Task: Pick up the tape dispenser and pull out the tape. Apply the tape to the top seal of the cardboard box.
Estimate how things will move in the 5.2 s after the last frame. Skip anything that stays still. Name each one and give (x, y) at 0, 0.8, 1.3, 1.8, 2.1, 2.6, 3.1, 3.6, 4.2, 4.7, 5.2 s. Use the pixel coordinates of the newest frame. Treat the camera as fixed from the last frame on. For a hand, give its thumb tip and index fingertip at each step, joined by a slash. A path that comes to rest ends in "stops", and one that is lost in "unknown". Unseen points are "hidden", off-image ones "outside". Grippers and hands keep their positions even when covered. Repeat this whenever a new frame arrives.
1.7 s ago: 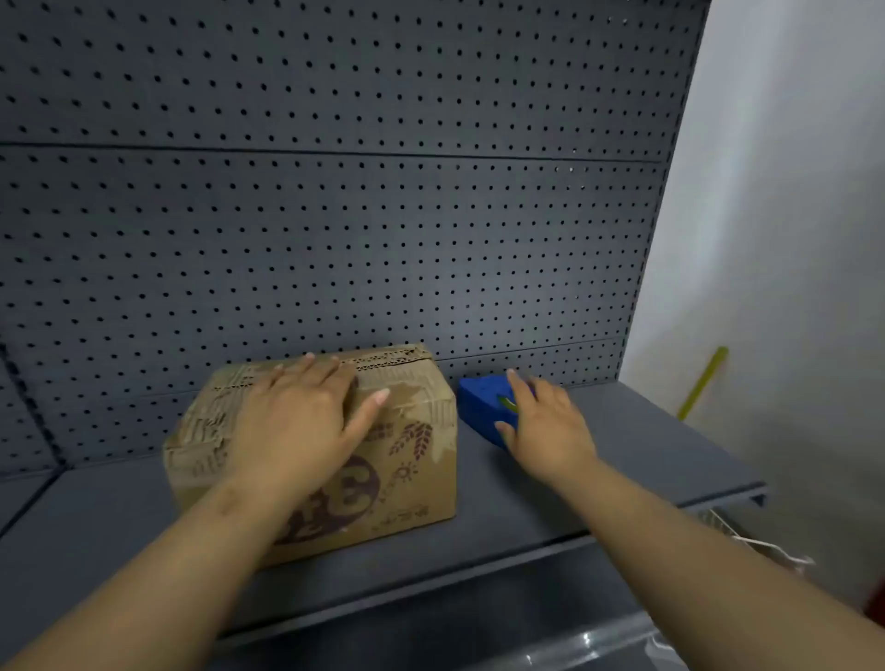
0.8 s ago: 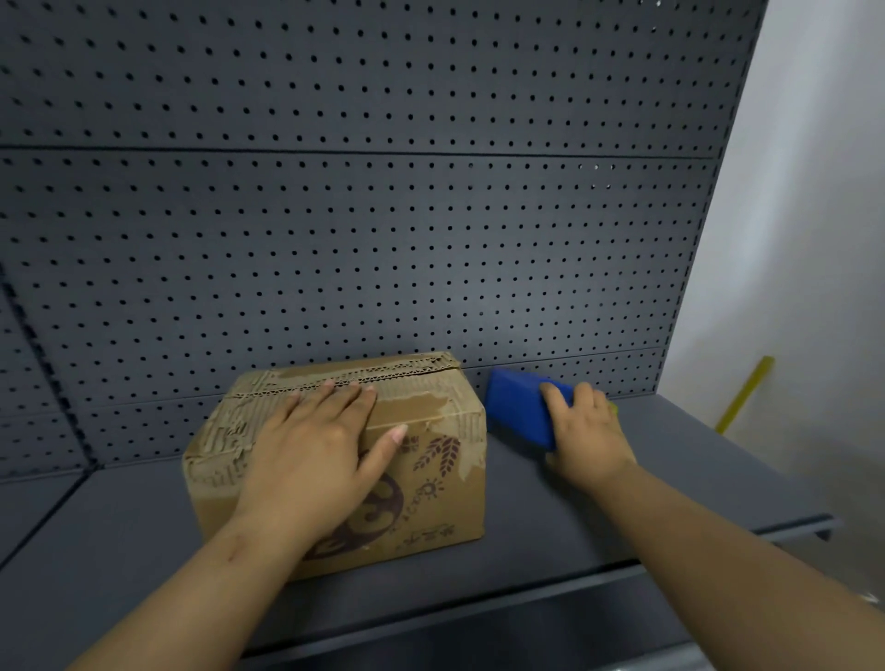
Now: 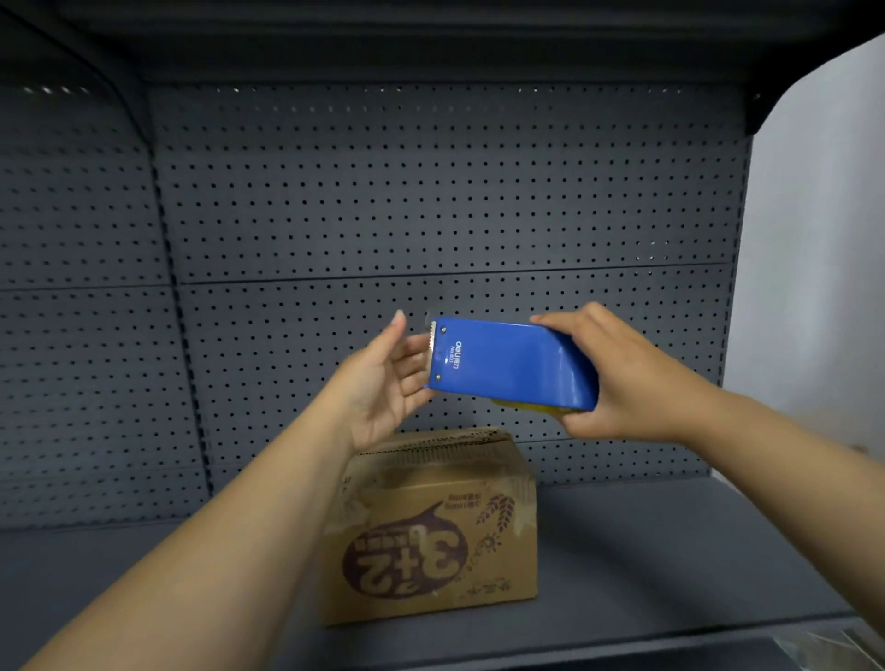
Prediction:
blue tape dispenser with yellow tape roll: (514, 365) (408, 390) (393, 382) (397, 381) (393, 394) (394, 405) (405, 407) (416, 401) (448, 396) (518, 400) (523, 411)
left hand: (408, 315)/(443, 342) (352, 381)/(361, 382) (334, 371)/(338, 374) (296, 383)/(299, 388) (311, 434)/(307, 442) (317, 469)/(308, 471) (338, 430)/(339, 433) (361, 445)/(364, 435) (371, 442)/(361, 436) (372, 449)/(360, 435) (363, 447)/(357, 409)
right hand: (555, 414)/(525, 319) (469, 438)/(425, 337) (465, 438)/(426, 335) (471, 429)/(427, 339) (464, 425)/(405, 353) (451, 436)/(398, 369) (434, 430)/(386, 388) (465, 426)/(394, 388) (498, 422)/(432, 376) (567, 423)/(501, 379) (565, 434)/(500, 392)

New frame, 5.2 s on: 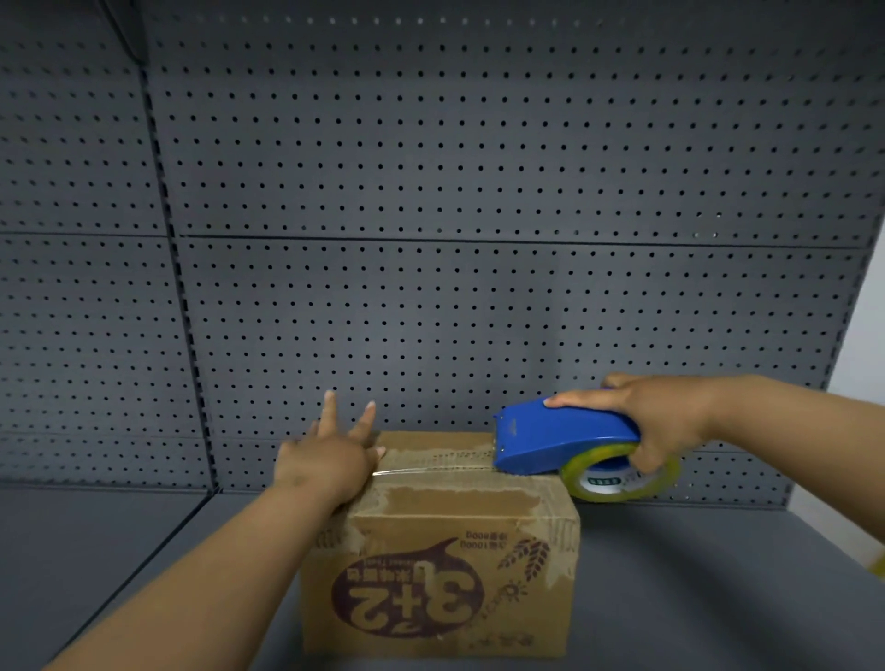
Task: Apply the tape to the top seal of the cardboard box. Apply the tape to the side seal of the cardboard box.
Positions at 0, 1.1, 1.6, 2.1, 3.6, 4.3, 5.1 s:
blue tape dispenser with yellow tape roll: (577, 444) (664, 456) (675, 469) (668, 465) (664, 394) (616, 336) (276, 306)
left hand: (369, 444)/(366, 398) (484, 451)/(467, 427) (482, 452)/(467, 427) (485, 454)/(470, 425) (539, 433)/(553, 410) (567, 435)/(558, 419) (285, 299)/(293, 302)
right hand: (622, 460)/(541, 400) (710, 490)/(638, 400) (723, 492)/(626, 433) (698, 463)/(601, 436) (675, 416)/(633, 349) (623, 368)/(612, 281) (294, 356)/(267, 264)

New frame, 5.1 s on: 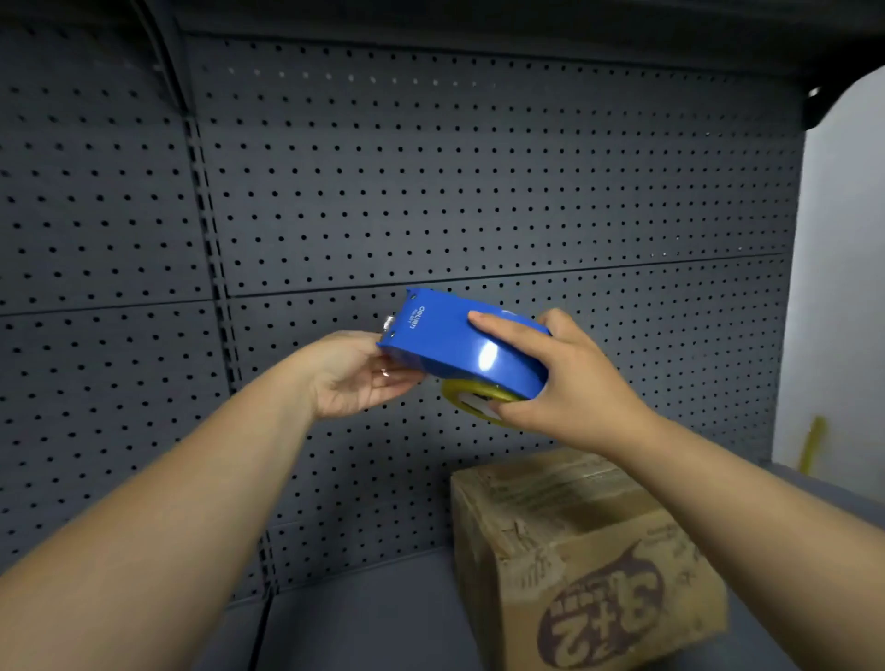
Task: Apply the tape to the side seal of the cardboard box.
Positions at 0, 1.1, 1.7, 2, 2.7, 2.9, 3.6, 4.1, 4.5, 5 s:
blue tape dispenser with yellow tape roll: (466, 349) (494, 486) (484, 435) (459, 418) (494, 512) (498, 529) (475, 548) (482, 561) (486, 582) outside
left hand: (407, 346)/(420, 348) (408, 400)/(433, 394) (445, 374)/(454, 376) (435, 369)/(449, 372) (433, 355)/(432, 370) (437, 385)/(436, 402) (458, 471)/(457, 478) (471, 469)/(498, 456) (474, 482)/(492, 463) (469, 487)/(485, 465)
right hand: (480, 397)/(467, 307) (488, 573)/(505, 379) (482, 479)/(501, 361) (460, 461)/(477, 353) (498, 600)/(502, 423) (494, 602)/(508, 433) (451, 600)/(485, 462) (462, 606)/(495, 469) outside/(496, 505) outside/(571, 617)

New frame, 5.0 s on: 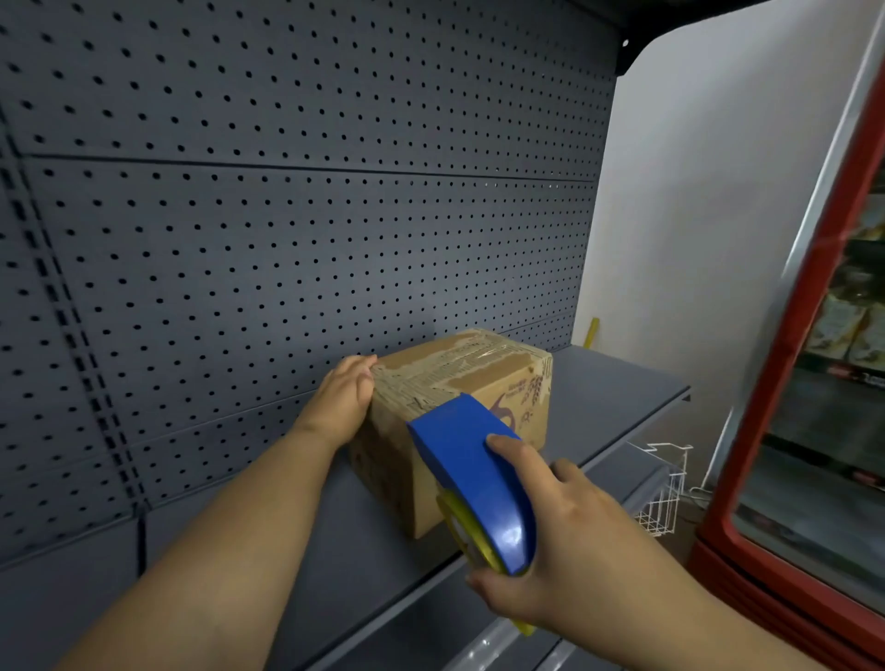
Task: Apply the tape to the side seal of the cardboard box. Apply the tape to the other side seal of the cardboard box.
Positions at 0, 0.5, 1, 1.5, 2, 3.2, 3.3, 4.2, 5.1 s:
blue tape dispenser with yellow tape roll: (476, 491) (485, 501) (504, 493) (517, 515) (510, 500) (543, 472) (559, 429) (562, 296) (554, 274)
left hand: (361, 373)/(372, 355) (392, 364)/(402, 354) (409, 388)/(423, 374) (417, 387)/(426, 374) (413, 389)/(425, 373) (414, 388)/(426, 369) (421, 386)/(425, 373) (444, 282)/(441, 319) (482, 248)/(496, 242)
right hand: (460, 575)/(478, 419) (463, 561)/(482, 432) (483, 566)/(478, 430) (502, 584)/(483, 459) (490, 510)/(463, 429) (534, 491)/(495, 419) (546, 445)/(515, 364) (549, 332)/(579, 241) (540, 313)/(559, 239)

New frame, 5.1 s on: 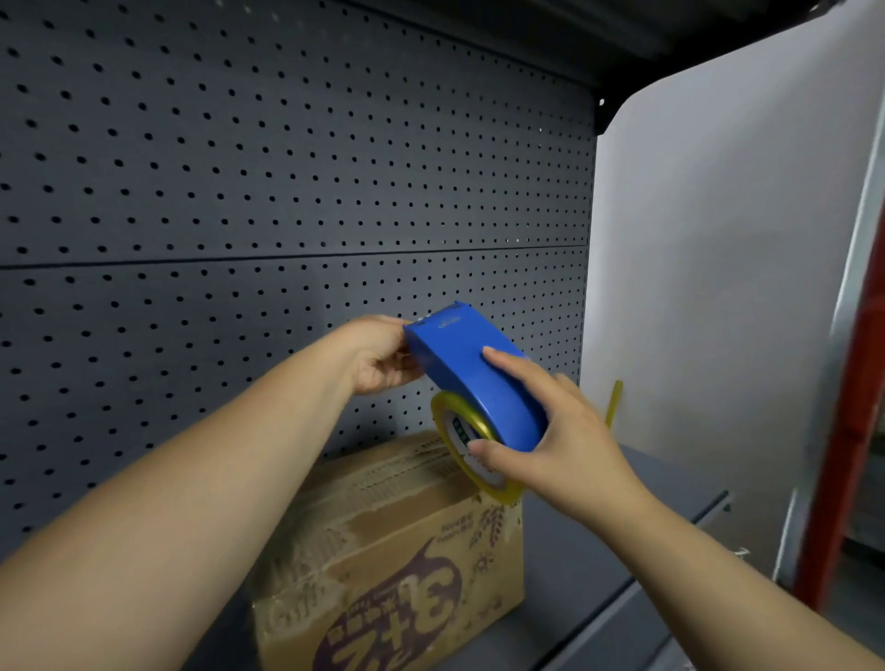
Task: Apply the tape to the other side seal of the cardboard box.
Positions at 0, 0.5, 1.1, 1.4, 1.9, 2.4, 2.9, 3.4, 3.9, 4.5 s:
blue tape dispenser with yellow tape roll: (480, 392) (518, 390) (562, 400) (582, 419) (564, 442) (540, 464) (548, 469) (553, 488) (649, 566) (630, 567)
left hand: (420, 341)/(433, 334) (456, 335)/(461, 331) (483, 331)/(484, 330) (464, 317)/(460, 320) (452, 366)/(441, 368) (447, 421)/(428, 424) (466, 406)/(437, 405) (464, 429)/(458, 441) (462, 430)/(451, 441) (484, 436)/(450, 436)
right hand: (464, 446)/(483, 343) (519, 436)/(538, 331) (553, 456)/(581, 347) (570, 473)/(604, 362) (550, 463)/(566, 378) (518, 470)/(534, 402) (528, 472)/(539, 408) (550, 526)/(545, 427) (669, 635)/(640, 487) (640, 592)/(589, 493)

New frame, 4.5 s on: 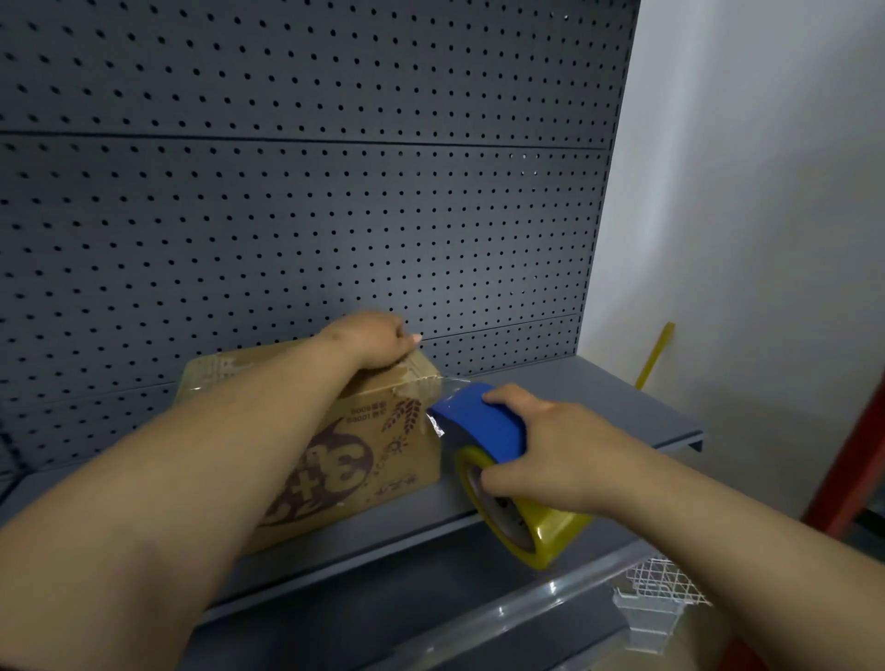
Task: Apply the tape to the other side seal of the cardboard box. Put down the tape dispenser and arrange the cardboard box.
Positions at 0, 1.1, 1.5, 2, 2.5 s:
blue tape dispenser with yellow tape roll: (495, 457) (527, 357) (480, 370) (468, 391) (483, 382)
brown printed cardboard box: (332, 450) (332, 450) (332, 450) (332, 450) (312, 427)
left hand: (420, 333)/(398, 333) (421, 337)/(410, 330) (331, 332)/(325, 329) (158, 359)/(190, 366) (137, 377)/(182, 371)
right hand: (476, 471)/(472, 387) (500, 388)/(519, 311) (472, 399)/(465, 355) (454, 359)/(444, 349) (431, 325)/(407, 330)

